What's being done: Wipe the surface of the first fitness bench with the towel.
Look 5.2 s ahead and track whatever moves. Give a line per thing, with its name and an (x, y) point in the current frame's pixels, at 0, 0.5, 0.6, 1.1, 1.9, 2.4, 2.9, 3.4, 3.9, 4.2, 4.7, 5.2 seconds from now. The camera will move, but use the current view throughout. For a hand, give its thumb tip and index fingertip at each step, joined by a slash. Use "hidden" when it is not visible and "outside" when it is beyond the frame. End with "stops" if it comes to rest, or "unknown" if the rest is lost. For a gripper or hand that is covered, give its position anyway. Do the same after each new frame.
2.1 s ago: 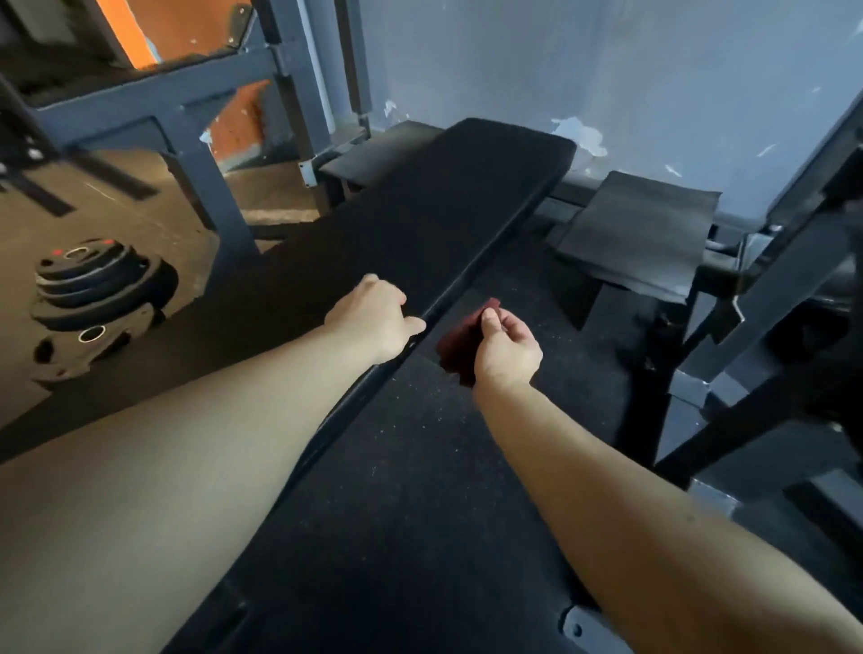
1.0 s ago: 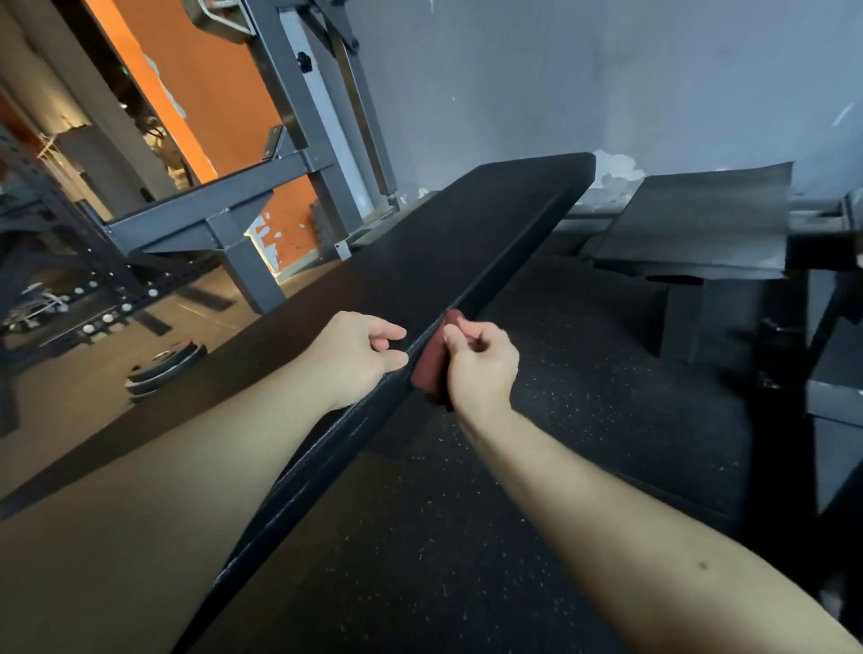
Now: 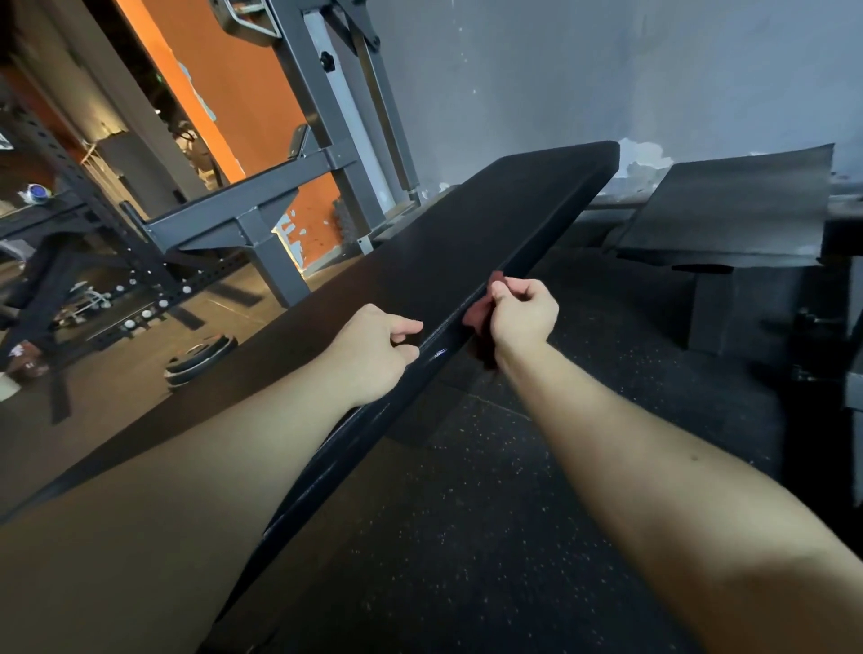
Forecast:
dark red towel: (480, 316) (443, 369) (473, 328) (418, 398) (446, 371) (425, 414) (445, 414) (438, 452) (441, 445) (469, 418) (475, 325) (448, 360)
left hand: (412, 343)/(420, 321) (392, 370)/(392, 346) (391, 370)/(393, 346) (384, 378)/(382, 351) (372, 388)/(374, 360) (371, 388)/(373, 359) (371, 389)/(370, 357) (414, 396)/(402, 394) (442, 389)/(429, 383) (405, 383)/(395, 369) (363, 394)/(347, 376) (364, 395)/(344, 373)
right hand: (494, 288)/(495, 287) (464, 322)/(465, 324) (486, 299)/(486, 300) (445, 345)/(442, 352) (469, 338)/(463, 339) (440, 356)/(442, 366) (459, 375)/(446, 375) (460, 408)/(448, 397) (456, 395)/(431, 407) (479, 377)/(482, 372) (475, 305)/(474, 303) (457, 340)/(449, 339)

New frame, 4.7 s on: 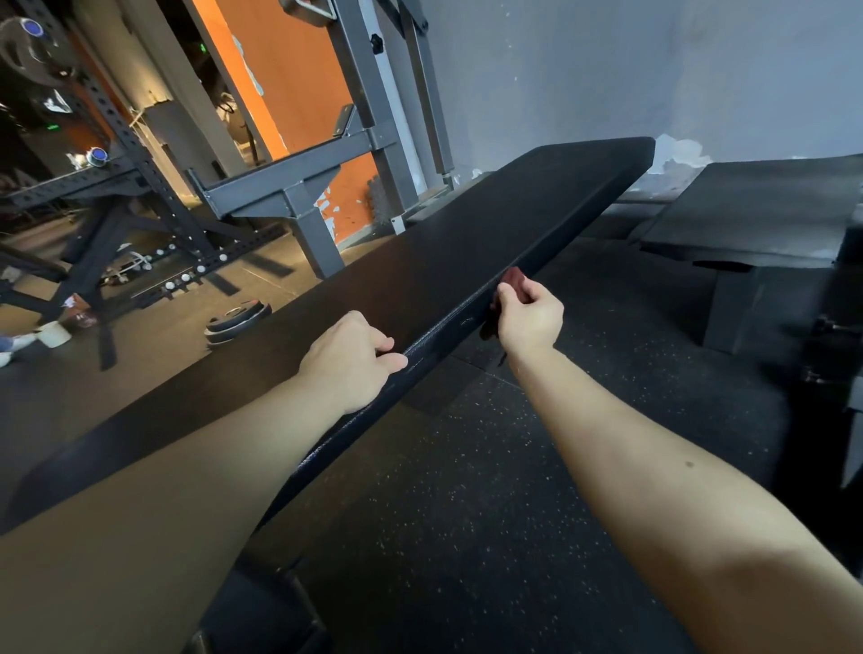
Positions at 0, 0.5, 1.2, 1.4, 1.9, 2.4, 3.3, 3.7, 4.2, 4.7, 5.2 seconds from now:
dark red towel: (502, 299) (475, 327) (464, 331) (464, 331) (459, 340) (436, 349) (407, 411) (429, 365) (435, 377) (426, 385) (430, 383)
left hand: (400, 348)/(386, 333) (401, 349)/(384, 330) (399, 348)/(384, 332) (401, 346)/(384, 328) (400, 347)/(382, 331) (361, 378)/(357, 355) (328, 403)/(332, 385) (332, 408)/(336, 391) (332, 405)/(331, 389) stops
right hand: (503, 281)/(502, 280) (484, 310)/(478, 308) (475, 312)/(472, 319) (469, 319)/(467, 328) (466, 325)/(463, 342) (431, 330)/(434, 348) (418, 369)/(419, 380) (438, 340)/(434, 355) (445, 346)/(439, 351) (435, 354)/(429, 366) (438, 359)/(433, 368)

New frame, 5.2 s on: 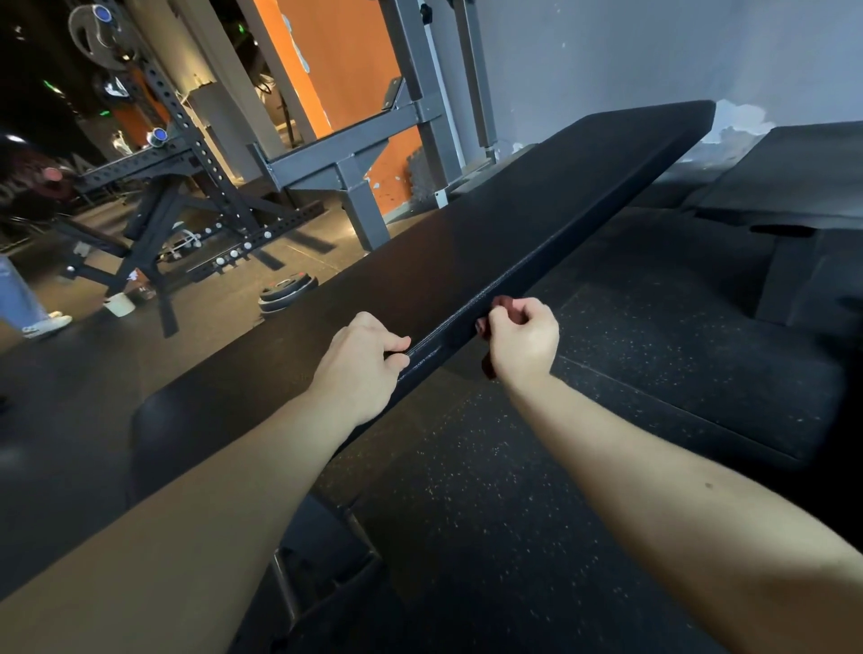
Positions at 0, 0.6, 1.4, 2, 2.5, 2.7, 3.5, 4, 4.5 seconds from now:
dark red towel: (491, 332) (483, 347) (409, 399) (407, 410) (403, 423) (441, 376) (431, 408) (415, 435) (395, 466)
left hand: (403, 345)/(403, 328) (401, 347)/(403, 330) (369, 372)/(367, 359) (357, 384)/(355, 376) (354, 386)/(355, 372) (356, 385)/(355, 373) (354, 387)/(356, 374) (358, 386)/(359, 371) (384, 436)/(378, 436)
right hand: (499, 310)/(494, 318) (493, 315)/(489, 320) (419, 363)/(419, 373) (417, 366)/(427, 379) (409, 385)/(419, 397) (443, 343)/(449, 352) (428, 370)/(442, 379) (407, 409)/(400, 397) (407, 440)/(416, 422)

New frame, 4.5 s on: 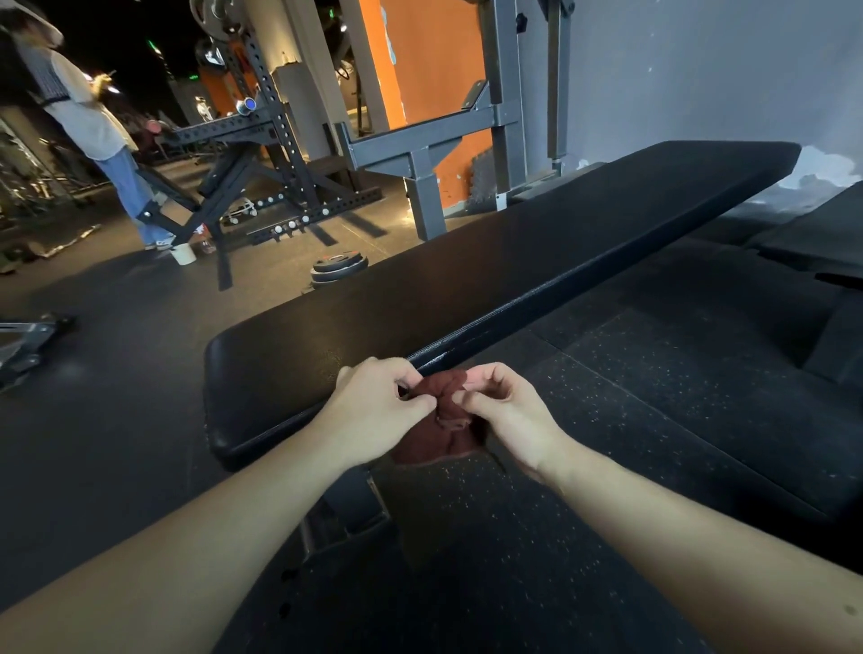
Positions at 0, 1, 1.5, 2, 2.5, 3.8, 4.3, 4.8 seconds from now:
dark red towel: (440, 421) (503, 362) (432, 386) (444, 369) (431, 376) (474, 347) (490, 343) (433, 378)
left hand: (435, 392)/(430, 392) (403, 353)/(394, 330) (388, 359)/(381, 342) (389, 357)/(385, 338) (339, 384)/(339, 367) (306, 406)/(306, 397) stops
right hand: (453, 401)/(462, 389) (522, 323)/(530, 325) (447, 349)/(454, 359) (439, 349)/(457, 356) (437, 352)/(450, 357) (483, 320)/(497, 333) (499, 328)/(510, 326) (437, 358)/(455, 351)

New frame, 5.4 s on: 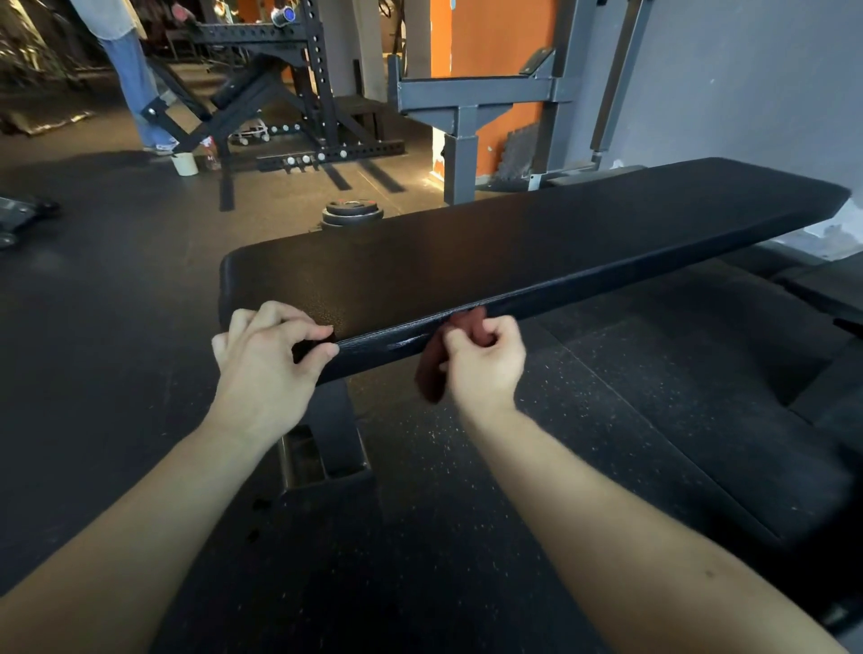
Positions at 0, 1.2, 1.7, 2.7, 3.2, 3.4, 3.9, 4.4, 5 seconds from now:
dark red towel: (440, 353) (386, 373) (371, 376) (372, 403) (368, 414) (352, 430) (335, 456) (358, 463) (423, 510)
left hand: (332, 341)/(330, 330) (325, 342)/(331, 325) (310, 351)/(315, 328) (350, 378)/(349, 347) (355, 399)/(351, 395) (350, 399)/(341, 403) (364, 378)/(353, 380) (385, 388)/(371, 384) (378, 481)/(363, 456)
right hand: (450, 330)/(467, 330) (400, 347)/(416, 356) (391, 347)/(411, 351) (406, 378)/(359, 361) (403, 428)/(388, 400) (407, 443)/(396, 411) (388, 386)/(371, 411) (422, 462)/(392, 417) (428, 466)/(417, 443)

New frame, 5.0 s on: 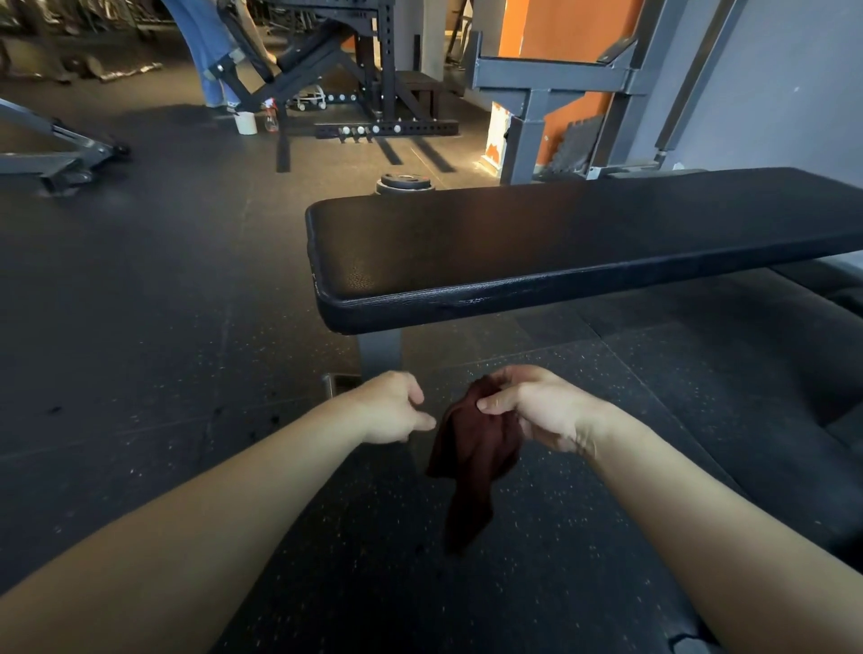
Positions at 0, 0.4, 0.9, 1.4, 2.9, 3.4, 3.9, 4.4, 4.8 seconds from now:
dark red towel: (475, 452) (456, 412) (450, 414) (443, 414) (479, 326) (468, 334) (451, 339) (443, 336) (504, 321)
left hand: (437, 421)/(422, 400) (425, 404)/(409, 395) (426, 370)/(406, 375) (418, 378)/(415, 379) (411, 290)/(410, 274) (412, 289)/(411, 275) (414, 288)/(412, 275) (414, 289)/(412, 274) (404, 288)/(408, 270)
right hand: (484, 414)/(474, 394) (470, 386)/(469, 364) (475, 387)/(480, 378) (473, 421)/(481, 422) (506, 298)/(514, 302) (495, 309)/(506, 317) (475, 315)/(486, 321) (471, 312)/(481, 318) (533, 299)/(541, 301)

